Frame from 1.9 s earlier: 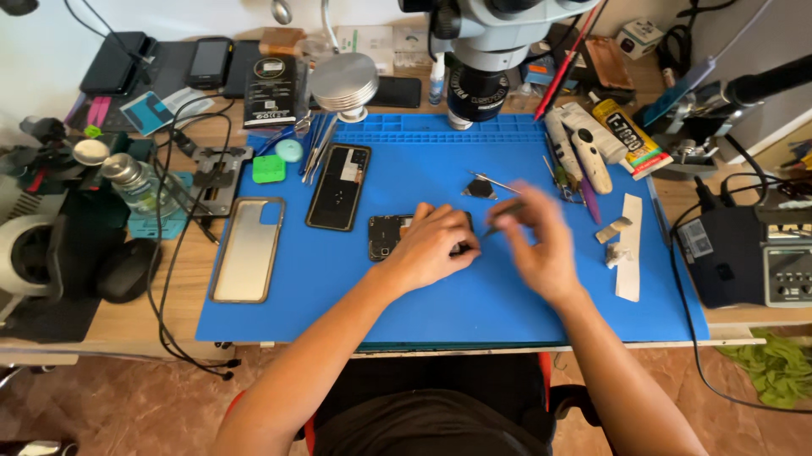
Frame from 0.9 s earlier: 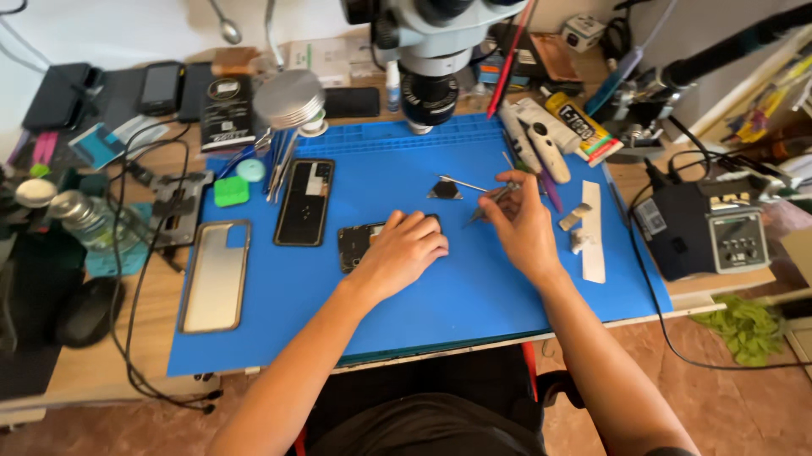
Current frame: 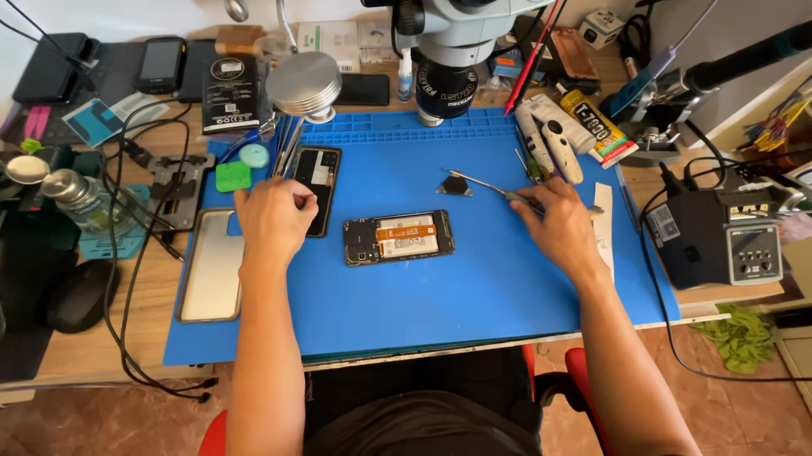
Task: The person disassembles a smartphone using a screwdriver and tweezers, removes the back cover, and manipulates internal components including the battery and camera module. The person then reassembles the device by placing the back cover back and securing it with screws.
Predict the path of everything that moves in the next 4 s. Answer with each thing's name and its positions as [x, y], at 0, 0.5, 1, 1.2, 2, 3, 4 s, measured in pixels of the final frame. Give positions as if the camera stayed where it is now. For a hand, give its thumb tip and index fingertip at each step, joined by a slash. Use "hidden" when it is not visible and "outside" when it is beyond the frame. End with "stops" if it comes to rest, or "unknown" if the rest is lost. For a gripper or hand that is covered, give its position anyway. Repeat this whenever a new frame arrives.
opened smartphone with exposed battery: [398, 237] [398, 237] [405, 235] [409, 237] [413, 215] [419, 207] [443, 232]
left hand: [314, 199]/[309, 202] [395, 216]/[386, 196] [421, 263]/[407, 215] [425, 267]/[409, 210] [431, 244]/[423, 177] [438, 205]/[429, 136] [437, 208]/[424, 167]
right hand: [514, 206]/[521, 197] [536, 196]/[544, 185] [466, 206]/[469, 195] [465, 200]/[467, 188] [465, 190]/[467, 186] [454, 208]/[441, 188] [444, 222]/[418, 211]

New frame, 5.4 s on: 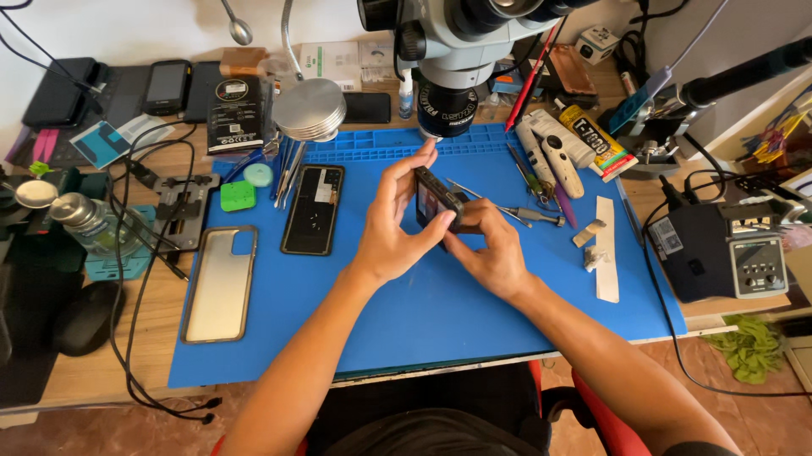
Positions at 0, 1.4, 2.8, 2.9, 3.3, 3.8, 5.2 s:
opened smartphone with exposed battery: [436, 206] [414, 208] [397, 235] [399, 236] [389, 232] stops
black triangular pry pick: hidden [452, 185] [477, 223] [477, 224] [477, 233] [475, 234] [458, 233]
left hand: [455, 214]/[430, 157] [433, 216]/[416, 154] [439, 256]/[443, 220] [451, 258]/[442, 225] [438, 245]/[430, 235] [437, 236]/[430, 237] [433, 237]/[420, 245]
right hand: [440, 234]/[453, 223] [461, 182]/[447, 184] [462, 230]/[460, 225] [463, 235]/[461, 230] [463, 241]/[459, 232] [460, 242]/[459, 235] [447, 234]/[441, 226]

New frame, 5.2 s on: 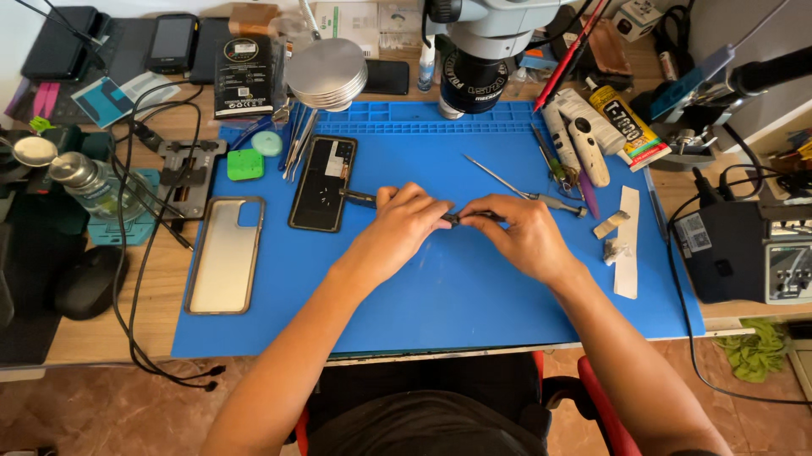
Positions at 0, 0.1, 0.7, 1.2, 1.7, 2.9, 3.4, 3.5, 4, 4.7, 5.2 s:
opened smartphone with exposed battery: [401, 209] [401, 209] [400, 200] [402, 175] [410, 219] [426, 254] [430, 256] [427, 256] [411, 253] [444, 208] [451, 237]
black triangular pry pick: [478, 217] [477, 217] [482, 209] hidden hidden hidden [497, 210] [497, 211] [500, 211] hidden hidden
small black phone speaker cover: hidden hidden [442, 250] [443, 251] [476, 221] [324, 191] [313, 200] stops
left hand: [451, 219]/[437, 227] [444, 218]/[444, 229] [433, 205]/[456, 195] [406, 162]/[408, 129] [419, 184]/[416, 160] [344, 194]/[327, 189] [450, 269]/[456, 204] [444, 276]/[454, 206] [438, 250]/[427, 200] [418, 229]/[404, 184] [405, 188]/[405, 160]
right hand: [465, 217]/[460, 209] [465, 219]/[458, 215] [465, 216]/[462, 203] [432, 259]/[442, 216] [483, 202]/[483, 187] [486, 192]/[480, 181] [496, 195]/[491, 192] [495, 194]/[492, 191] [497, 202]/[492, 190] [495, 212]/[490, 179] [488, 215]/[480, 194]

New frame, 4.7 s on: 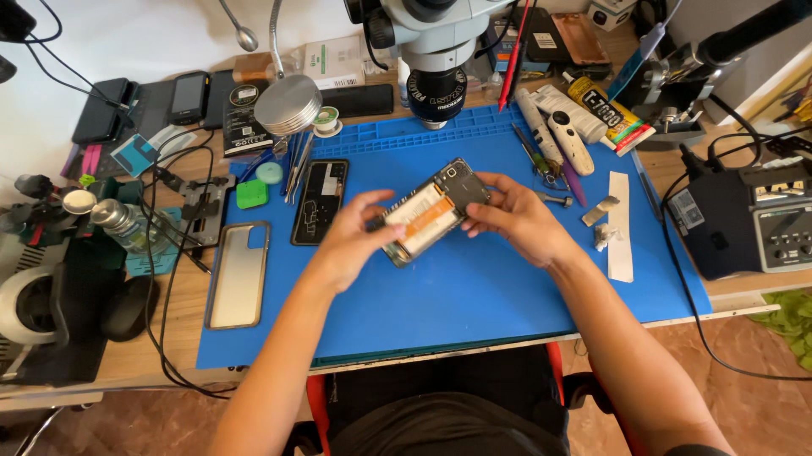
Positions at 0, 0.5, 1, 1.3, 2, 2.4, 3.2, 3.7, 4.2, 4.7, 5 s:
opened smartphone with exposed battery: [429, 213] [437, 239] [409, 227] [403, 219] [400, 218] [401, 220] [400, 223] [398, 221] [399, 224] [390, 218] [389, 216]
gray precision screwdriver: [547, 198] [547, 198] [547, 198] [533, 193] [466, 204] [465, 206] [456, 209] [456, 203] [457, 208] [464, 204] [456, 217]
left hand: [402, 234]/[388, 195] [387, 198]/[386, 172] [421, 228]/[424, 211] [407, 221]/[413, 202] [402, 220]/[409, 196] [409, 222]/[411, 197] [419, 221]/[409, 193] [413, 220]/[404, 194] [405, 220]/[402, 197] [388, 212]/[416, 218] [390, 212]/[415, 213]
right hand: [472, 210]/[469, 181] [465, 214]/[458, 196] [481, 192]/[476, 177] [530, 200]/[539, 187] [463, 209]/[459, 197] [459, 210]/[456, 196] [448, 221]/[450, 200] [449, 207]/[455, 193] [456, 214]/[449, 201] [462, 211]/[459, 197] [449, 222]/[449, 211]

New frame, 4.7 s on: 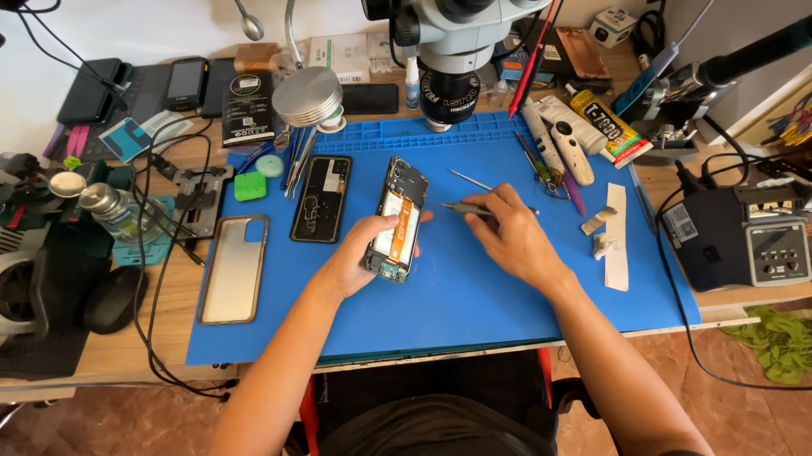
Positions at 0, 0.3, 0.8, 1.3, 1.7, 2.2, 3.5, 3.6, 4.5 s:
opened smartphone with exposed battery: [398, 219] [396, 217] [397, 218] [401, 225] [390, 222] [398, 227] [403, 234] stops
left hand: [400, 213]/[425, 220] [401, 213]/[424, 215] [405, 214]/[421, 218] [413, 224]/[417, 224] [398, 217]/[413, 216] [401, 245]/[423, 217] [410, 257]/[423, 227] [410, 257]/[423, 225] [416, 248]/[410, 204]
right hand: [469, 216]/[466, 202] [455, 226]/[454, 215] [467, 230]/[467, 216] [462, 227]/[463, 214] [476, 215]/[477, 199] [475, 204]/[476, 194] [471, 206]/[481, 209] [466, 209]/[475, 209] [467, 203]/[474, 196]

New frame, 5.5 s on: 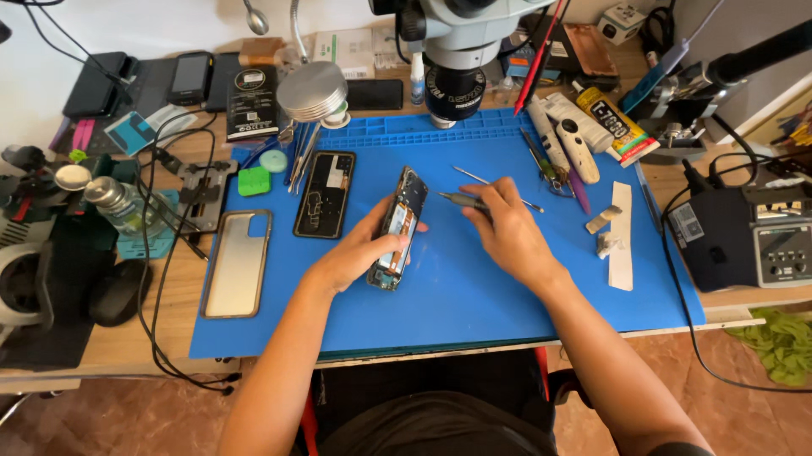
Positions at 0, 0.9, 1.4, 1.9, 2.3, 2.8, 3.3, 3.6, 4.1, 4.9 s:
opened smartphone with exposed battery: [398, 228] [390, 244] [388, 247] [388, 247] [388, 247] [388, 247] [388, 247] [388, 247] [390, 245] [387, 216]
gray precision screwdriver: [471, 203] [473, 203] [473, 203] [473, 201] [479, 197] [476, 198] [476, 195] [474, 196] [447, 203] [464, 196]
left hand: [409, 241]/[404, 193] [387, 232]/[367, 216] [406, 204]/[411, 201] [421, 200]/[414, 201] [427, 204]/[424, 201] [412, 201]/[415, 195] [383, 193]/[387, 188] [406, 202]/[406, 198] [412, 256]/[365, 234] [387, 220]/[371, 202]
right hand: [465, 212]/[463, 192] [468, 209]/[465, 196] [467, 212]/[464, 197] [467, 210]/[465, 194] [471, 206]/[468, 190] [469, 206]/[468, 192] [473, 202]/[475, 193] [471, 205]/[474, 194] [451, 212]/[442, 201] [464, 205]/[454, 192]

